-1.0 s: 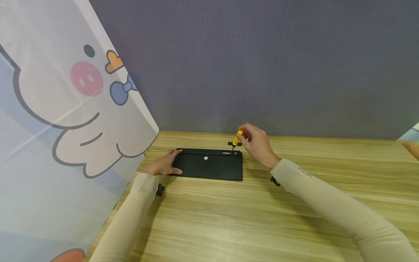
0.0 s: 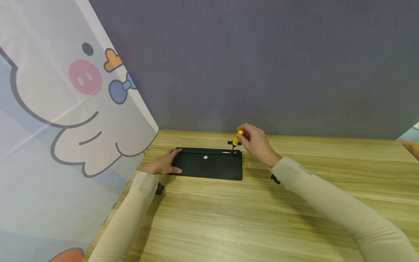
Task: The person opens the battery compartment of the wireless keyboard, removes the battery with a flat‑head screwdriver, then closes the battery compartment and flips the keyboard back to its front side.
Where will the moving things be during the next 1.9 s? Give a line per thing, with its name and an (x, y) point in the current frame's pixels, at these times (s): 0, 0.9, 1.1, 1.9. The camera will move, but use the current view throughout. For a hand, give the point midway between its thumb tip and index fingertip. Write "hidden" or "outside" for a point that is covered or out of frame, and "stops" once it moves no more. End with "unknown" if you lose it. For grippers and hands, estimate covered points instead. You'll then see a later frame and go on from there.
yellow-handled screwdriver: (236, 141) (243, 143) stops
right hand: (237, 136) (248, 140) (250, 139) (254, 141)

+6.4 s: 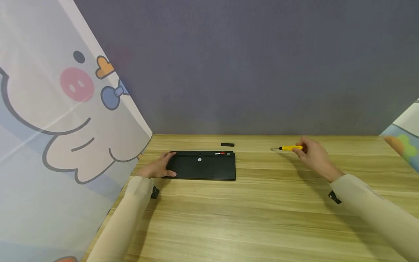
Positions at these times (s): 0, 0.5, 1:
yellow-handled screwdriver: (287, 148) (293, 164) (293, 166)
right hand: (298, 151) (299, 170) (299, 172)

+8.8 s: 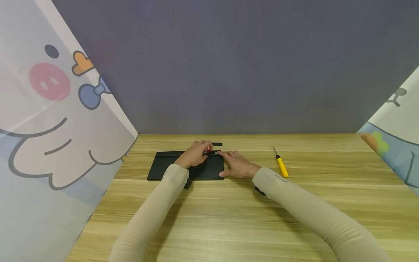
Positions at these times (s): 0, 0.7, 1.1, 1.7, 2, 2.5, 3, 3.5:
red and silver battery: (208, 151) (208, 152) (207, 144) (180, 135) (169, 136) (166, 141) hidden hidden
left hand: (209, 154) (209, 155) (209, 147) (180, 137) (168, 138) (162, 144) (161, 148) (161, 149)

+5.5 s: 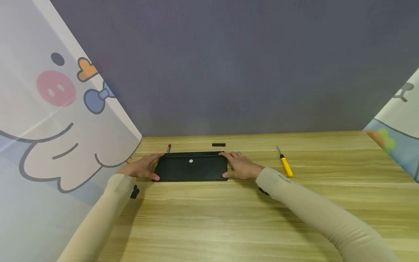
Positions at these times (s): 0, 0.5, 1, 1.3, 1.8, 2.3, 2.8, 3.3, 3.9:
small black battery cover: (219, 145) (219, 145) (219, 145) (219, 145) (217, 144) (212, 145) (212, 152) stops

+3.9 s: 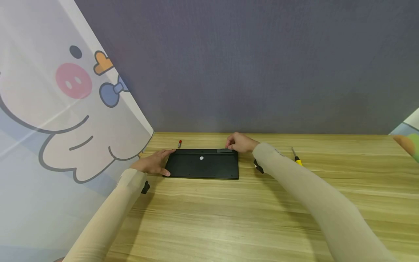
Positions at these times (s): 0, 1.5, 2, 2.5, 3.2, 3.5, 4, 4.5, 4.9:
right hand: (227, 149) (227, 152) (228, 154) (229, 155) (230, 154) (230, 155) (203, 160) (186, 168) (187, 169)

